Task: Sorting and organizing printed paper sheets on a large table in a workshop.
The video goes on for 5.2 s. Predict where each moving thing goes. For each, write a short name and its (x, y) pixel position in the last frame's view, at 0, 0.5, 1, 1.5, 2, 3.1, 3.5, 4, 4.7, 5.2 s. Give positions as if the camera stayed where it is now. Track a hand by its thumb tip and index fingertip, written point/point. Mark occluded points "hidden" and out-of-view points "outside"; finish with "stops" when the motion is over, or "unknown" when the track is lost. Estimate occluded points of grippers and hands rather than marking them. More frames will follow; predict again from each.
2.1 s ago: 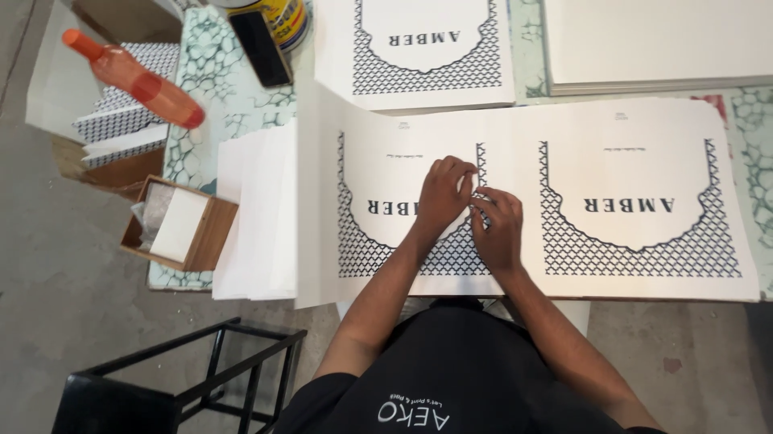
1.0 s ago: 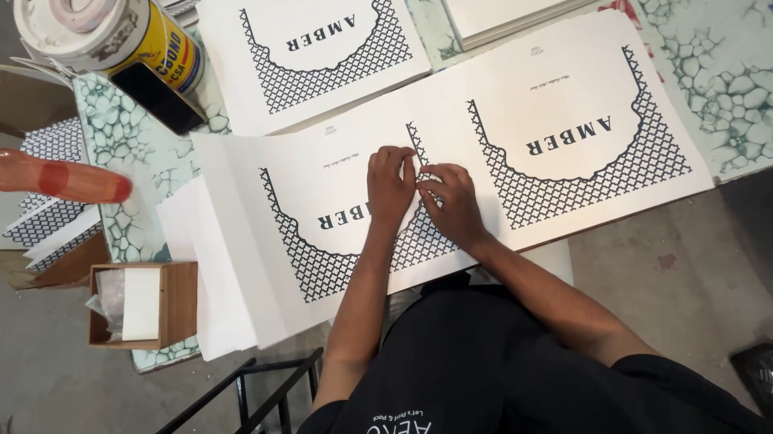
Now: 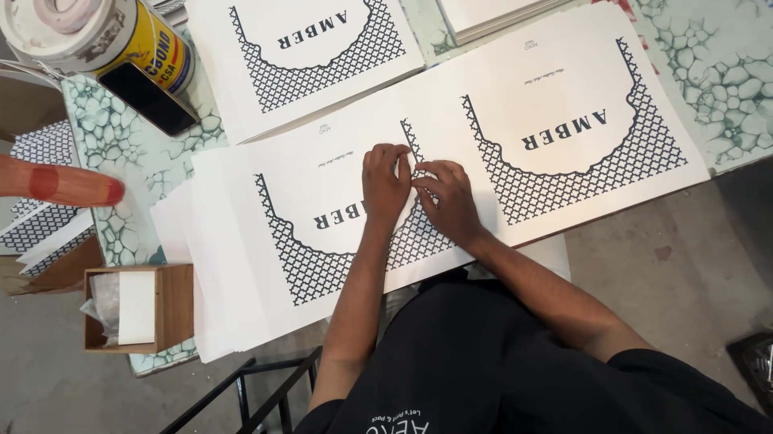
right hand: (420, 192)/(414, 185) (420, 191)/(414, 185) (420, 192)/(413, 186) (419, 193)/(411, 186) (419, 193)/(411, 186) (419, 193)/(410, 186) (417, 193)/(410, 186) (418, 192)/(410, 185) (418, 192)/(410, 185) (425, 187)/(423, 161)

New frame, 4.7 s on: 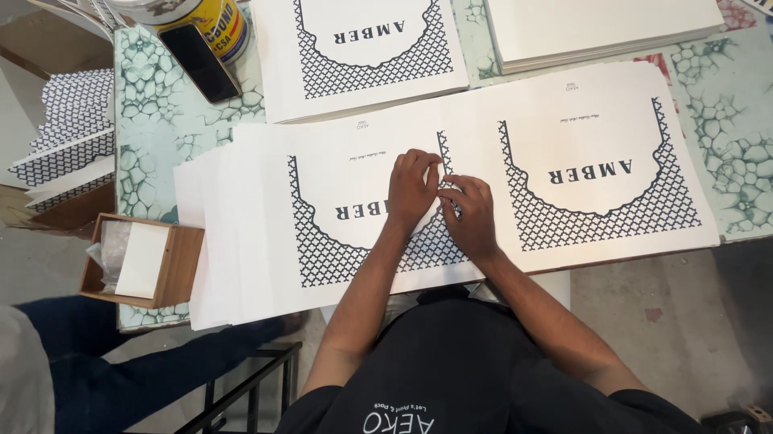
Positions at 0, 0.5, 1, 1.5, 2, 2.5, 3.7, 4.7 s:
left hand: (434, 166)/(438, 161) (435, 165)/(438, 160) (436, 163)/(437, 159) (430, 155)/(428, 147) (414, 151)/(415, 145) (426, 164)/(419, 141) (419, 169)/(414, 140) (414, 162)/(411, 140)
right hand: (445, 202)/(439, 194) (453, 199)/(458, 173) (452, 197)/(457, 172) (460, 168)/(468, 147) (419, 200)/(413, 190) (435, 174)/(441, 140) (434, 191)/(448, 154) (437, 265)/(432, 238)

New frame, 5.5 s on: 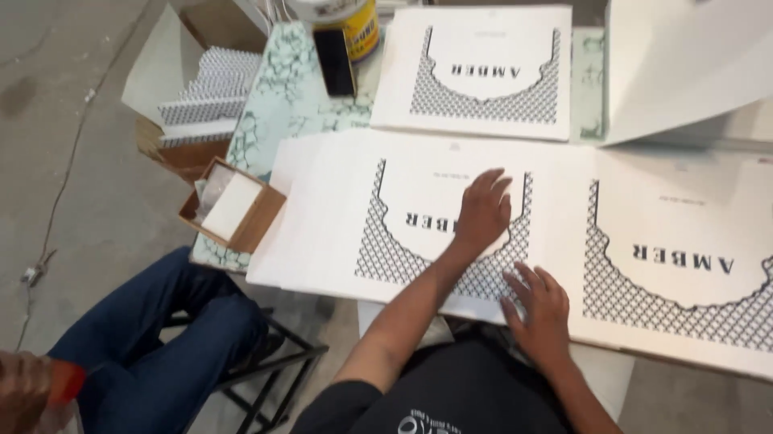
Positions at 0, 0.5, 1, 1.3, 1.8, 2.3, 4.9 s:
white AMBER printed sheet: (688, 66) (643, 124) (607, 170) (587, 196) (593, 175) (751, 192) (637, 248)
left hand: (508, 196)/(510, 177) (506, 196)/(506, 178) (516, 198)/(513, 179) (514, 208)/(519, 199) (490, 179)/(502, 175) (517, 198)/(521, 176) unknown

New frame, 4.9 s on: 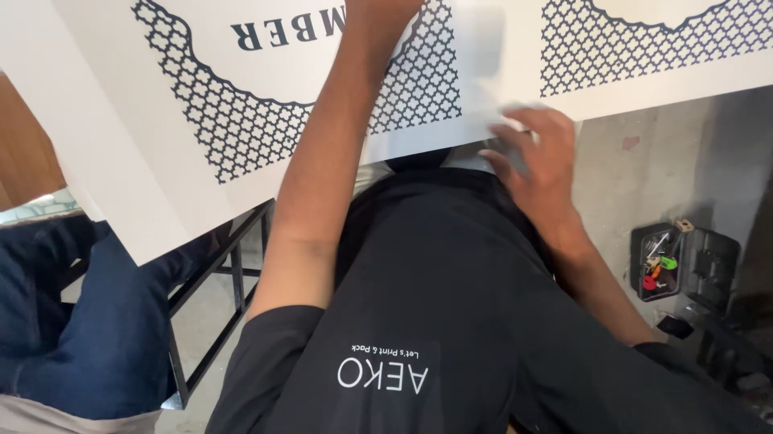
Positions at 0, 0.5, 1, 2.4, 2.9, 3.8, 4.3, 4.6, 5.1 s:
white AMBER printed sheet: hidden (293, 47) (306, 43) (309, 17) (324, 17) (321, 40) stops
white AMBER printed sheet: (646, 24) outside outside outside outside outside stops
right hand: (493, 149)/(503, 130) (472, 166)/(471, 124) (473, 173)/(463, 138) (475, 166)/(473, 129) (471, 165)/(472, 129) (472, 171)/(477, 129) (448, 47)/outside (412, 51)/outside (414, 54)/outside

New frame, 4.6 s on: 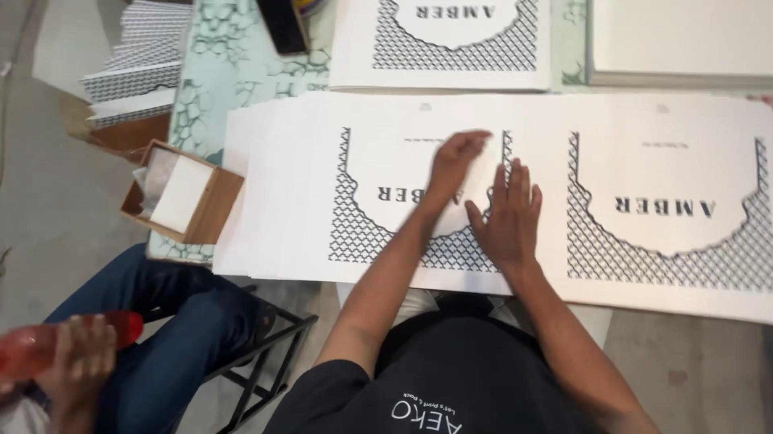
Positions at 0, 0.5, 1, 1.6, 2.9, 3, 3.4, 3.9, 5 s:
white AMBER printed sheet: (444, 30) (446, 19) (465, 50) (409, 175) (429, 182) (429, 182) (429, 182) (429, 182) (415, 175)
left hand: (475, 138)/(482, 133) (436, 91)/(433, 56) (402, 138)/(425, 122) (395, 283)/(402, 259) (499, 162)/(500, 143) (495, 160)/(499, 144) (485, 149)/(491, 137) (488, 149)/(494, 138) (457, 132)/(463, 121)
right hand: (467, 203)/(501, 165) (467, 204)/(503, 169) (461, 206)/(489, 175) (530, 200)/(528, 187) (488, 195)/(510, 161) (490, 175)/(517, 140) (486, 170)/(517, 137) (508, 224)/(511, 206) (480, 230)/(494, 190)

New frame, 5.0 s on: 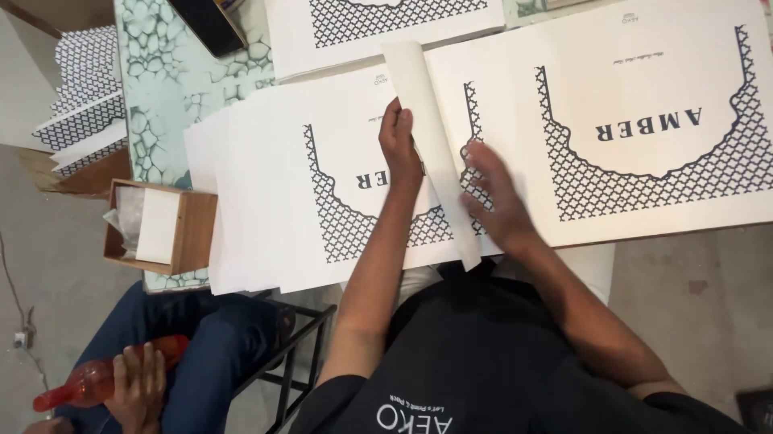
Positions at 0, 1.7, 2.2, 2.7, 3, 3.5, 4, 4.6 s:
white AMBER printed sheet: outside outside (565, 79) (554, 132) (552, 124) (555, 119) (574, 118) (562, 116)
left hand: (405, 114)/(410, 100) (430, 145)/(430, 131) (432, 141)/(433, 132) (463, 150)/(450, 113) (469, 154)/(455, 117) (457, 122)/(450, 96) (440, 117)/(436, 85) (444, 120)/(437, 91)

